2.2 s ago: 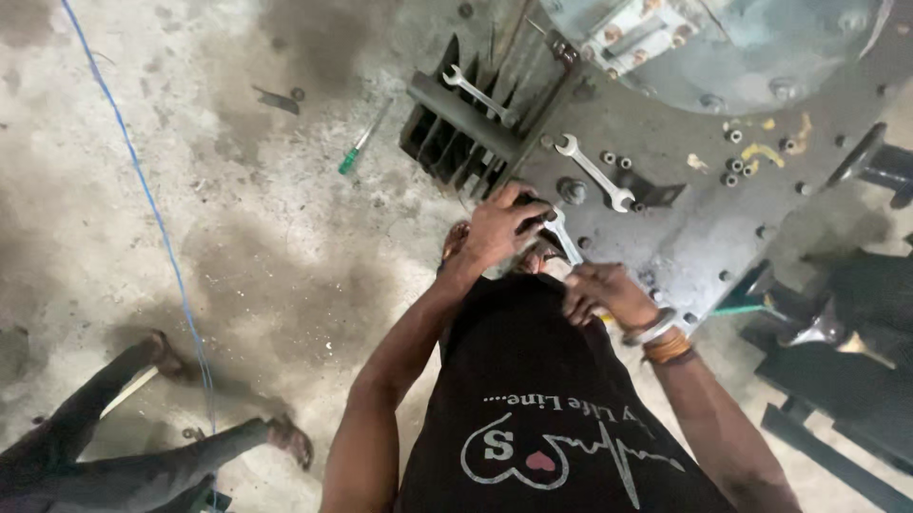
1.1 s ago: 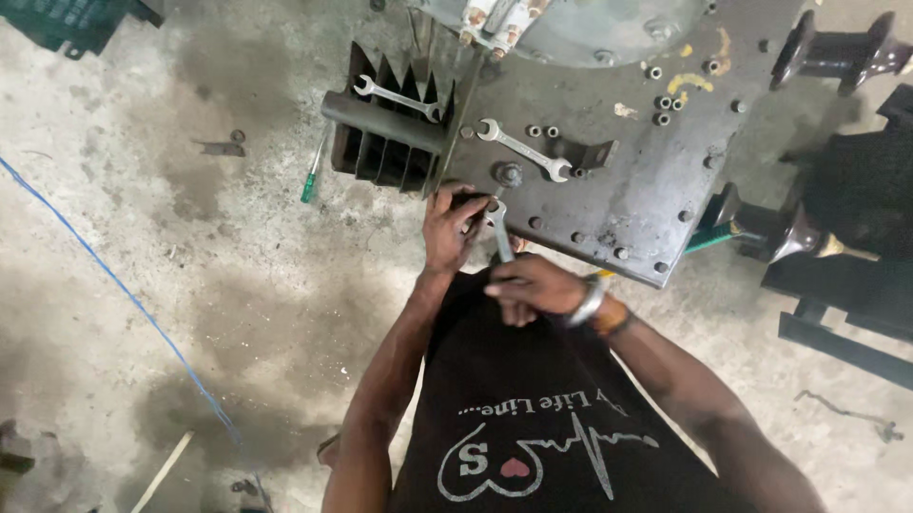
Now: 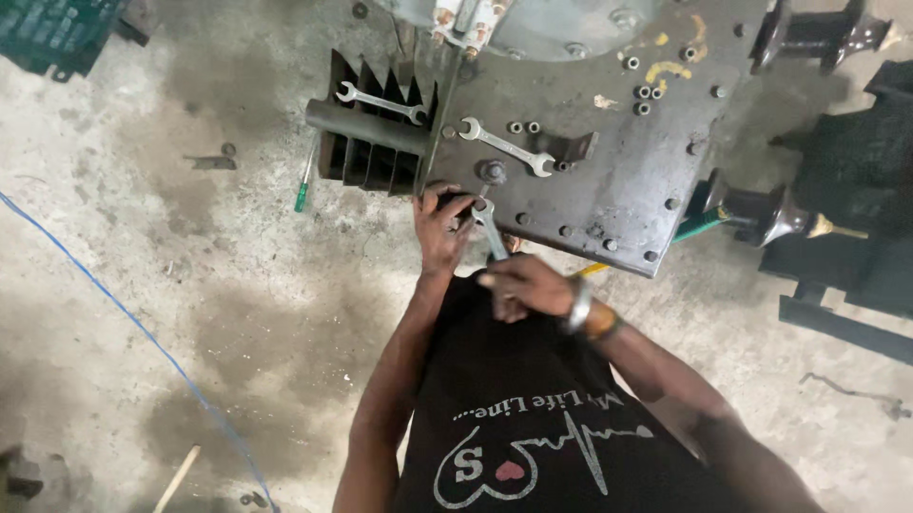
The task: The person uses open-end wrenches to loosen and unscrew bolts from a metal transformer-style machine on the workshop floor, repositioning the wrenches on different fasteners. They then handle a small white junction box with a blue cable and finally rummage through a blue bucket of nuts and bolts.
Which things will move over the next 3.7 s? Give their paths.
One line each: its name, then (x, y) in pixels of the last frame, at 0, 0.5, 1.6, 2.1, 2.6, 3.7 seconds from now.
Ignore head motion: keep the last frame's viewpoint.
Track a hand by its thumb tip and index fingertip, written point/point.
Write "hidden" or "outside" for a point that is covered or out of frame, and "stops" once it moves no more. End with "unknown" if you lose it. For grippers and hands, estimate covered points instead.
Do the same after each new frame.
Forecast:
silver open-end wrench: (498, 248) (465, 250) (593, 219) (595, 197) stops
small steel bolt: hidden hidden hidden (464, 204) (440, 205) (512, 243)
left hand: (472, 220)/(473, 199) (479, 223)/(477, 200) (479, 215)/(481, 193) (462, 201)/(453, 197) (435, 197)/(428, 181) (510, 249)/(510, 228)
right hand: (483, 265)/(493, 290) (449, 257)/(453, 281) (641, 221)/(643, 255) (592, 240)/(592, 232) (496, 233)/(484, 205) (566, 221)/(569, 205)

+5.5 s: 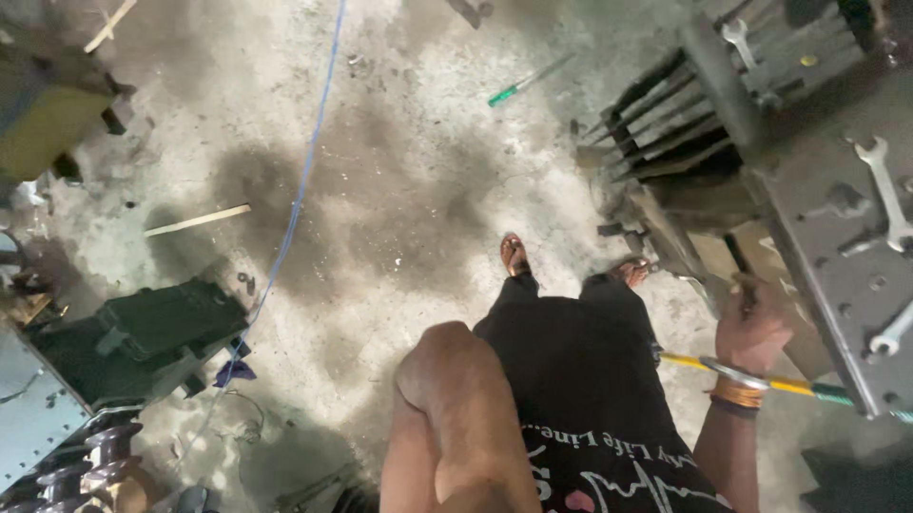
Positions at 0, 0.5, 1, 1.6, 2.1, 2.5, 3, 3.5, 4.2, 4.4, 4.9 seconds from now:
small steel bolt: hidden hidden hidden (418, 42) outside hidden hidden hidden hidden hidden hidden
right hand: (734, 287)/(738, 283) (635, 201)/(638, 188) (578, 0)/outside outside outside outside outside outside outside outside outside

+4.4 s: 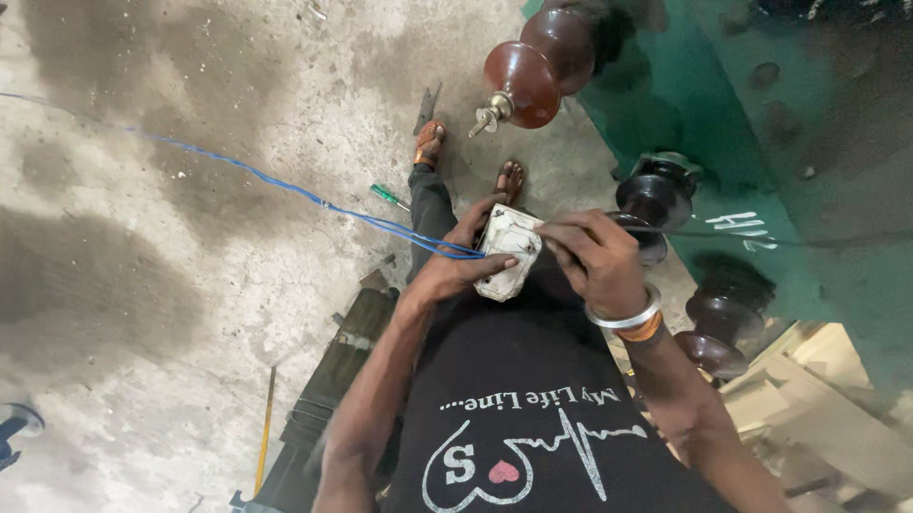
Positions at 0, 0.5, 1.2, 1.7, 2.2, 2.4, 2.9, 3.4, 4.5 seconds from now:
white junction box with blue cable: (508, 252) (506, 272) (505, 280) (506, 231) (511, 224) (507, 236) (513, 231) (516, 215) (548, 199)
left hand: (512, 264)/(503, 198) (505, 257)/(516, 229) (509, 287)/(508, 241) (522, 261)/(498, 206) (531, 257)/(500, 198) (524, 260)/(506, 206) (480, 212)/(513, 202) (525, 234)/(489, 188) (553, 241)/(518, 171)
right hand: (546, 248)/(538, 229) (512, 238)/(511, 222) (507, 247)/(506, 236) (516, 246)/(523, 230) (520, 234)/(517, 223) (530, 243)/(508, 229) (552, 205)/(536, 176) (564, 224)/(572, 212) (587, 229)/(593, 207)

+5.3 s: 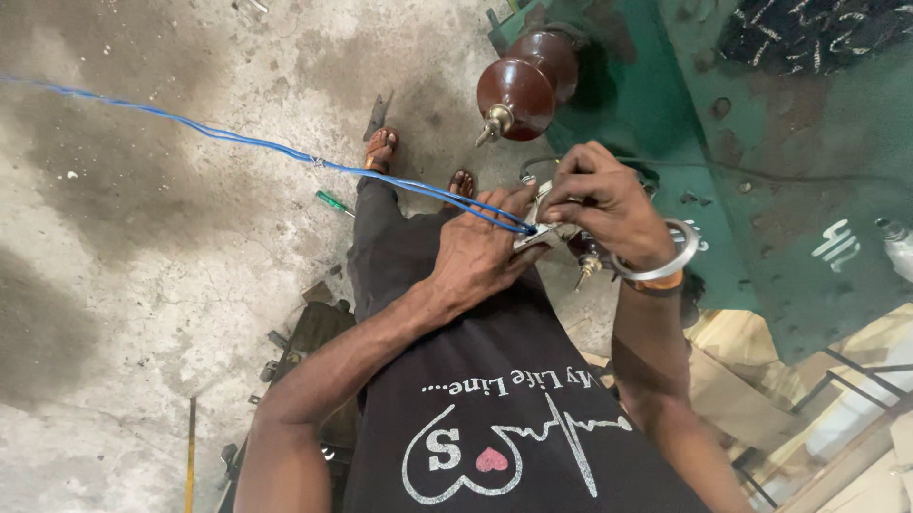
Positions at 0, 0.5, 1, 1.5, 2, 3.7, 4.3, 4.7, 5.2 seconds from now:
white junction box with blue cable: (542, 218) (511, 191) (524, 176) (528, 174) (530, 172) (354, 205) (349, 165) (45, 121) outside
left hand: (543, 251)/(530, 184) (513, 224)/(490, 173) (520, 215)/(493, 161) (531, 216)/(505, 157) (533, 216)/(509, 159) (313, 213)/(337, 203) (262, 165)/(305, 160) outside outside
right hand: (543, 219)/(542, 204) (512, 203)/(541, 197) (518, 196)/(536, 194) (541, 205)/(552, 194) (558, 188)/(562, 178) (738, 102)/(768, 82) (250, 191)/(226, 163) outside outside

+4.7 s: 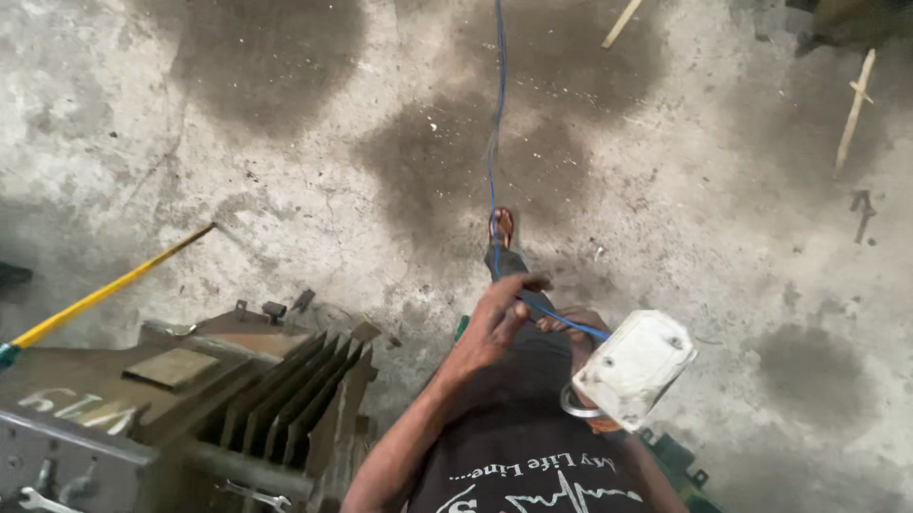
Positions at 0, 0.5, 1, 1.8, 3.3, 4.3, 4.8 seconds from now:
white junction box with blue cable: (633, 369) outside outside outside outside stops
left hand: (533, 312)/(539, 297) (403, 172)/(397, 166) (326, 8)/(328, 9) outside outside outside outside
right hand: (588, 326)/(571, 317) outside outside outside outside outside outside

